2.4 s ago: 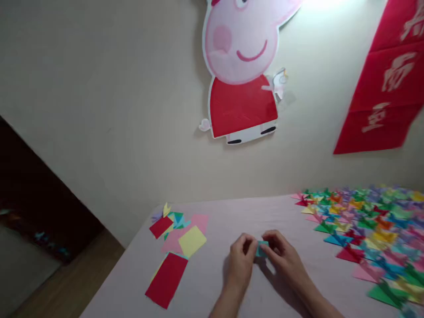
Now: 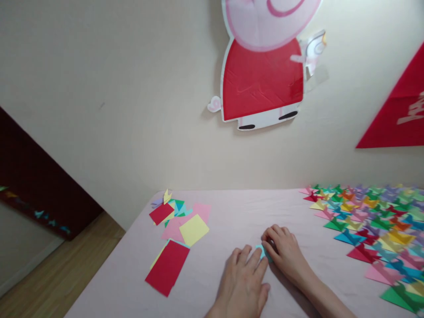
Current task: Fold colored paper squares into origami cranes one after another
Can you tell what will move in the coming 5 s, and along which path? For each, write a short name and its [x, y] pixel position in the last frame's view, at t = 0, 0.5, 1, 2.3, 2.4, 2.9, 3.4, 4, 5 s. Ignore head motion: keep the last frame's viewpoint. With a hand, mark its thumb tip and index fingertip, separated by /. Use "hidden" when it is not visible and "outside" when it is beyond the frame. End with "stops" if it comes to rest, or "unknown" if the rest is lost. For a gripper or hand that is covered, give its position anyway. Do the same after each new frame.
left hand: [273, 287]/[269, 258] [271, 286]/[268, 259] [271, 290]/[268, 256] [274, 290]/[271, 265] [274, 290]/[272, 263] [275, 291]/[271, 259] [275, 291]/[270, 263] [274, 293]/[268, 265] [265, 272]/[267, 263]
right hand: [265, 241]/[264, 245] [270, 242]/[263, 240] [277, 255]/[272, 257] [267, 247]/[270, 253] [267, 246]/[270, 252] [266, 246]/[270, 252] [269, 249]/[268, 248] [274, 244]/[266, 243] [272, 258]/[268, 263]

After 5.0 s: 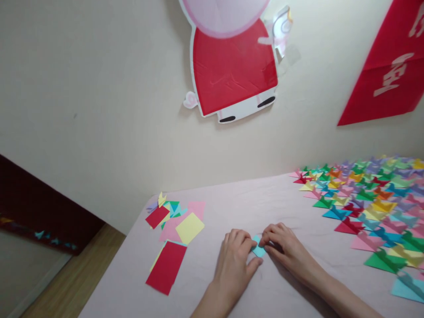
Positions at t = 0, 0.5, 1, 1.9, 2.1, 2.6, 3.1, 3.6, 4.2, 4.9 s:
light blue folded origami paper: [258, 246] [258, 245] [258, 245] [258, 246] [259, 246] [256, 247] [257, 248] [258, 250] [260, 248] [268, 265]
left hand: [259, 258]/[260, 249] [259, 253]/[261, 248] [254, 252]/[256, 254] [252, 246]/[253, 249] [251, 246]/[253, 249] [250, 249]/[256, 244] [250, 249]/[256, 245] [247, 251]/[254, 245] [257, 257]/[253, 235] [269, 294]/[274, 273]
right hand: [265, 244]/[262, 249] [270, 251]/[262, 251] [266, 249]/[265, 254] [265, 243]/[264, 249] [267, 243]/[263, 248] [266, 246]/[261, 247] [264, 246]/[261, 247] [271, 245]/[261, 246] [268, 257]/[264, 250] [280, 268]/[277, 275]

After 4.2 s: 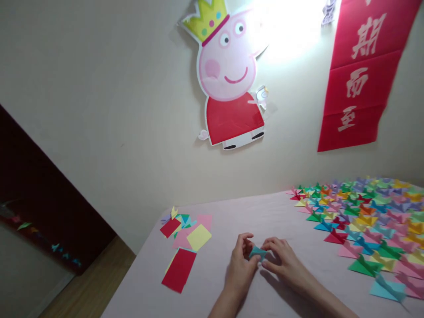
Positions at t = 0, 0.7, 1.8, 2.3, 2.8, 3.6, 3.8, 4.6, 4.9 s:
light blue folded origami paper: [258, 253] [266, 266] [267, 265] [266, 264] [266, 264] [269, 265] [271, 265] [268, 260] [265, 263]
left hand: [256, 260]/[252, 240] [266, 291]/[270, 272] [272, 297]/[272, 276] [272, 296]/[271, 274] [271, 299]/[271, 275] [269, 298]/[264, 275] [270, 300]/[266, 275] [284, 286]/[278, 265] [266, 276]/[269, 263]
right hand: [265, 260]/[262, 254] [275, 270]/[273, 276] [271, 264]/[273, 272] [272, 264]/[274, 271] [271, 264]/[273, 270] [284, 272]/[271, 262] [284, 271]/[271, 260] [277, 263]/[268, 263] [266, 257]/[261, 257]

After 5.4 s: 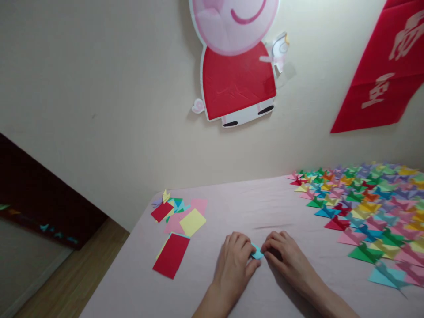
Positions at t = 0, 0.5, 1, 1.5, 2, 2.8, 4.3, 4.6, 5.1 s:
light blue folded origami paper: [257, 253] [257, 249] [257, 250] [256, 250] [256, 251] [255, 250] [252, 250] [253, 253] [252, 237]
left hand: [258, 261]/[257, 255] [251, 248]/[251, 252] [250, 250]/[251, 252] [248, 250]/[251, 248] [247, 253]/[252, 248] [247, 251]/[251, 252] [240, 260]/[248, 245] [243, 259]/[256, 254] [248, 233]/[252, 237]
right hand: [265, 251]/[263, 257] [261, 248]/[263, 255] [262, 248]/[263, 255] [267, 250]/[262, 253] [266, 251]/[260, 250] [268, 251]/[260, 251] [263, 251]/[260, 252] [263, 251]/[259, 252] [257, 236]/[257, 242]

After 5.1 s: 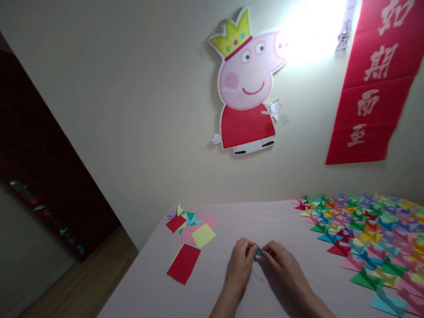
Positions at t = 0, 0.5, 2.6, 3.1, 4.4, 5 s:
light blue folded origami paper: [258, 252] [257, 247] [259, 238] [260, 237] [264, 244] [261, 252]
left hand: [254, 247]/[258, 252] [256, 241]/[255, 247] [276, 274]/[277, 266] [256, 237]/[257, 238] [257, 244]/[260, 248] [254, 251]/[261, 249]
right hand: [263, 251]/[263, 257] [260, 244]/[263, 254] [263, 240]/[265, 245] [263, 240]/[264, 247] [263, 242]/[264, 244] [269, 248]/[266, 250]

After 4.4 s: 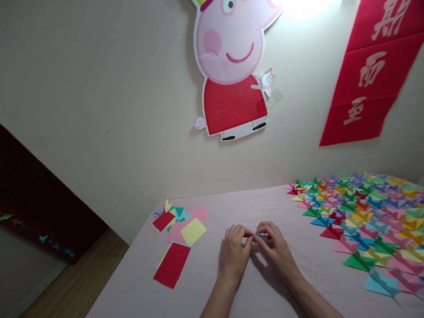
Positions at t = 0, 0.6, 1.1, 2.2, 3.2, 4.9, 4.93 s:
light blue folded origami paper: [257, 237] [254, 244] [253, 246] [255, 244] [254, 244] [252, 232] [252, 232]
left hand: [249, 237]/[253, 241] [246, 244]/[253, 242] [245, 247]/[255, 242] [253, 237]/[253, 240] [247, 231]/[251, 235] [254, 238]/[256, 232] [255, 238]/[257, 233]
right hand: [256, 235]/[257, 237] [262, 239]/[259, 242] [259, 242]/[255, 248] [261, 238]/[259, 239] [255, 235]/[256, 240] [256, 231]/[250, 233] [256, 231]/[251, 233]

